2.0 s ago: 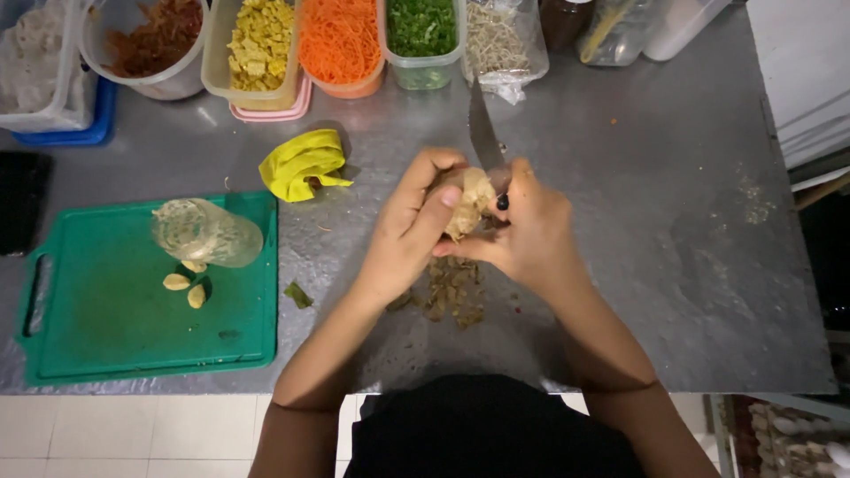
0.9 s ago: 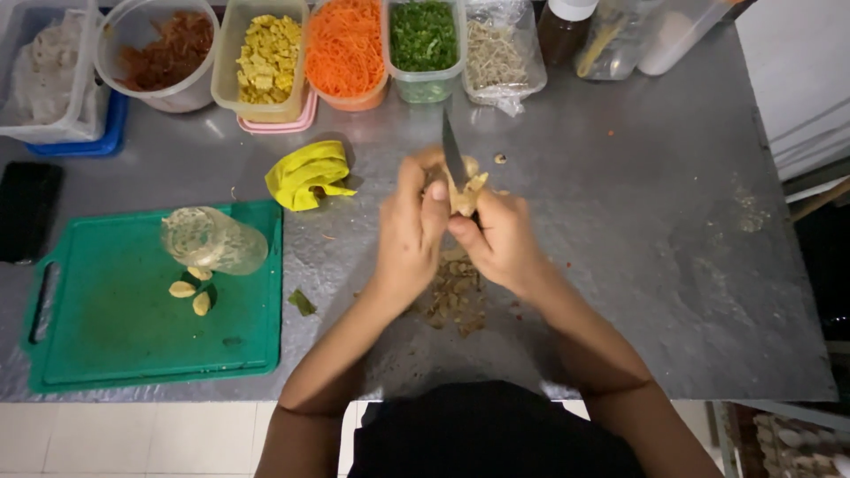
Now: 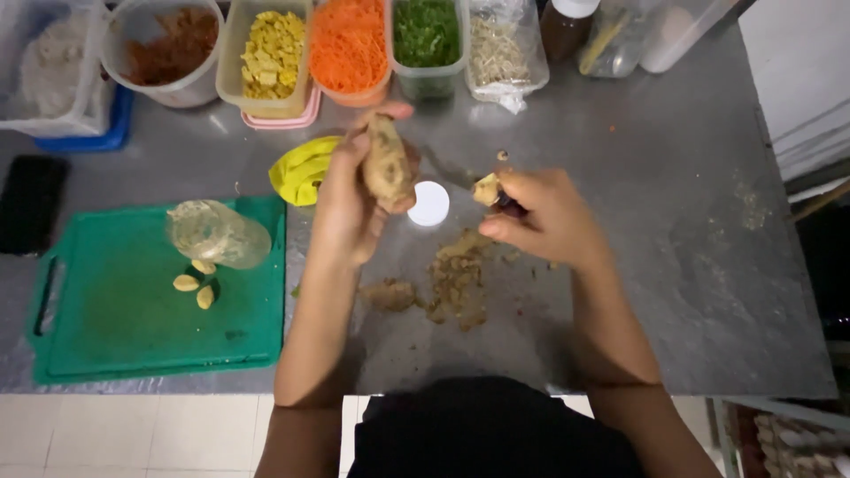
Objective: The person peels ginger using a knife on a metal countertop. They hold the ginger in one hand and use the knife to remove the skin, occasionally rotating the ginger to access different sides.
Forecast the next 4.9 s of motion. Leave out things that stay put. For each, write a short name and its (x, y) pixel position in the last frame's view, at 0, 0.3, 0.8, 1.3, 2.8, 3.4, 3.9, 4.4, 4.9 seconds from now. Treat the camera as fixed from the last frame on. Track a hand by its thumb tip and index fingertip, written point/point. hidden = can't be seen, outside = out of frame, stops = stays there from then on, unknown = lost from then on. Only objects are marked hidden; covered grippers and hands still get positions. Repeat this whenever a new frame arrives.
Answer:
ginger root: (386, 163) (375, 179) (410, 203) (451, 227) (424, 195) (438, 205) (436, 205) (422, 187) (450, 174)
black-handled knife: (473, 185) (470, 173) (502, 163) (459, 188) (431, 177) (448, 162) (436, 174) (425, 197) (487, 160)
left hand: (373, 131)/(405, 107) (366, 161)/(406, 127) (404, 180)/(429, 160) (438, 190)/(466, 164) (409, 166)/(418, 150) (424, 173)/(437, 153) (427, 176)/(437, 156) (403, 159)/(411, 147) (440, 196)/(438, 119)
right hand: (473, 224)/(503, 209) (481, 186)/(517, 192) (481, 229)/(510, 194) (432, 269)/(482, 202) (419, 221)/(452, 207) (421, 244)/(465, 191) (417, 234)/(442, 189) (435, 218)/(452, 224) (453, 209)/(475, 198)

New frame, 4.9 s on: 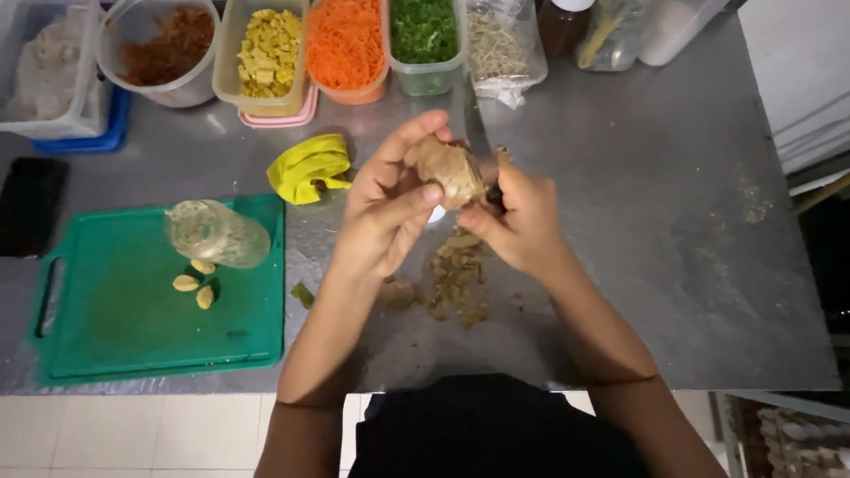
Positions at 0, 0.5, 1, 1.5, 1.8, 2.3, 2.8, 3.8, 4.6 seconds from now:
ginger root: (448, 171) (459, 204) (452, 195) (452, 180) (461, 186) (453, 177) (459, 164) (432, 188) (455, 215)
black-handled knife: (485, 157) (469, 179) (465, 166) (469, 158) (471, 157) (467, 157) (480, 144) (533, 165) (480, 197)
left hand: (438, 193)/(435, 116) (449, 218)/(466, 160) (458, 223)/(462, 160) (476, 203)/(460, 140) (465, 197)/(462, 148) (481, 207)/(460, 147) (487, 182)/(455, 141) (410, 207)/(438, 154) (471, 226)/(487, 156)
right hand: (452, 206)/(474, 195) (445, 244)/(482, 176) (461, 221)/(467, 195) (480, 191)/(472, 213) (471, 196)/(478, 219) (479, 178)/(493, 210) (480, 162)/(504, 191) (535, 182)/(560, 190) (472, 232)/(487, 202)

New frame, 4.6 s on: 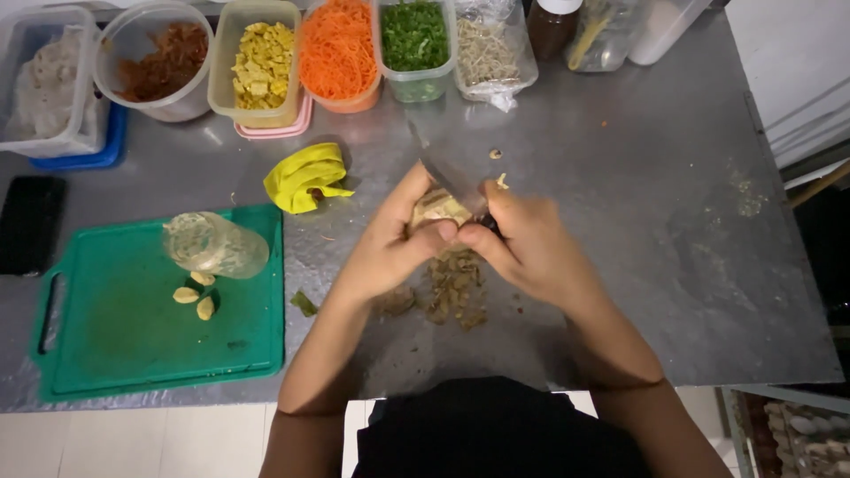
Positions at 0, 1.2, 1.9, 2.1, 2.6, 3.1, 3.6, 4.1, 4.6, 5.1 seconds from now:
ginger root: (440, 210) (438, 222) (441, 198) (440, 193) (433, 177) (440, 181) (439, 173) (444, 192) (443, 197) (431, 182)
black-handled knife: (465, 193) (458, 199) (450, 169) (448, 163) (427, 167) (431, 145) (425, 173) (449, 173) (457, 172) (463, 180)
left hand: (456, 220)/(469, 151) (453, 237)/(462, 178) (412, 160)/(446, 146) (405, 167)/(432, 164) (404, 149)/(438, 144) (408, 156)/(438, 146) (395, 156)/(426, 143) (439, 208)/(442, 137) (445, 217)/(446, 135) (449, 214)/(426, 135)
right hand: (458, 227)/(472, 197) (459, 237)/(478, 197) (433, 233)/(472, 181) (432, 225)/(468, 172) (414, 217)/(448, 172) (424, 220)/(463, 173) (424, 209)/(460, 212) (433, 228)/(481, 221) (436, 245)/(467, 204) (457, 214)/(474, 215)

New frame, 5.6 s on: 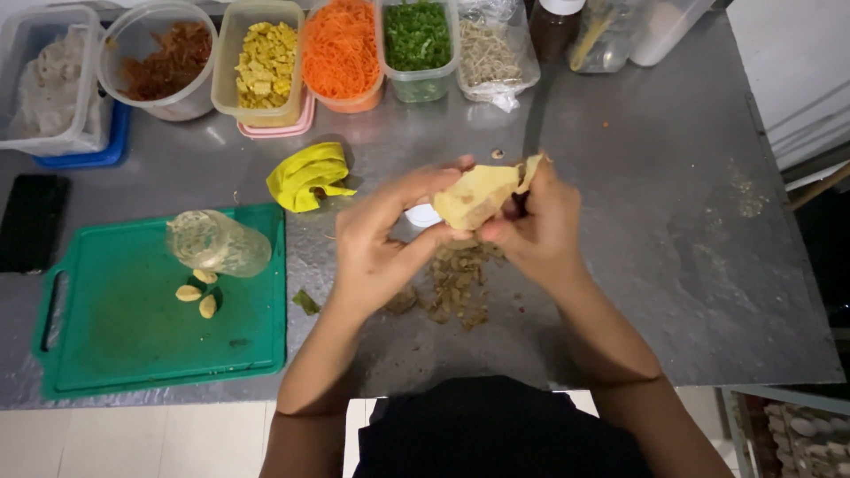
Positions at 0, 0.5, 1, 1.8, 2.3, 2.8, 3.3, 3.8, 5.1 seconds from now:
ginger root: (474, 197) (468, 191) (450, 238) (446, 250) (449, 201) (385, 150) (379, 136) (428, 184) (444, 211)
black-handled knife: (529, 153) (485, 178) (476, 227) (455, 231) (444, 229) (492, 181) (507, 172) (487, 157) (486, 163)
left hand: (468, 230)/(450, 173) (472, 224)/(454, 176) (449, 293)/(474, 172) (437, 297)/(463, 194) (438, 253)/(441, 150) (354, 177)/(393, 102) (344, 147)/(380, 95) (452, 221)/(413, 147) (465, 278)/(450, 177)
right hand: (485, 232)/(507, 169) (471, 216)/(479, 209) (454, 290)/(470, 245) (445, 295)/(459, 215) (447, 243)/(480, 242) (537, 186)/(523, 207) (498, 212)/(507, 174) (477, 200)/(477, 178) (473, 212)/(450, 176)

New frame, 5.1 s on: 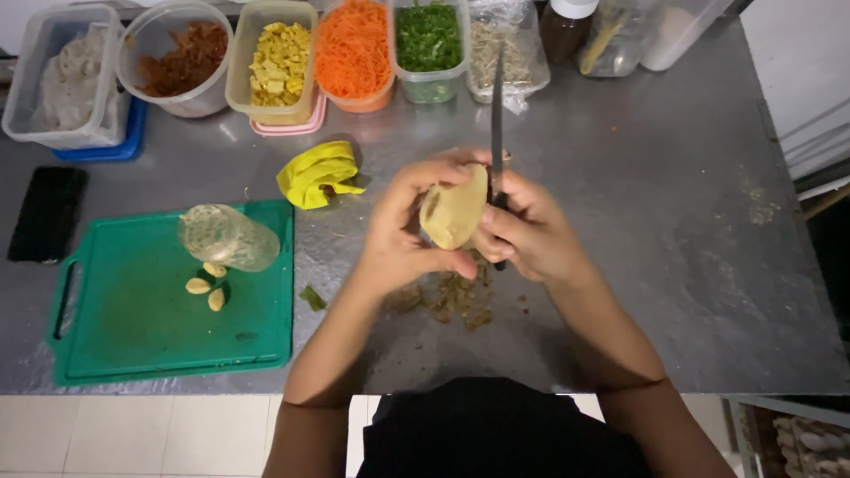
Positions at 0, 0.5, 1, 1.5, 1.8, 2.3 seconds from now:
ginger root: (454, 208) (448, 202) (458, 237) (454, 233) (464, 229) (454, 226)
black-handled knife: (497, 162) (483, 192) (473, 206) (466, 212) (471, 191) (455, 202)
left hand: (473, 275)/(461, 175) (430, 236)/(449, 173) (430, 257)/(479, 189) (411, 236)/(470, 204) (448, 220)/(478, 206) (437, 234)/(445, 213)
right hand: (482, 211)/(460, 175) (459, 228)/(475, 224) (452, 276)/(473, 230) (453, 267)/(468, 222) (440, 269)/(462, 214) (448, 250)/(469, 235)

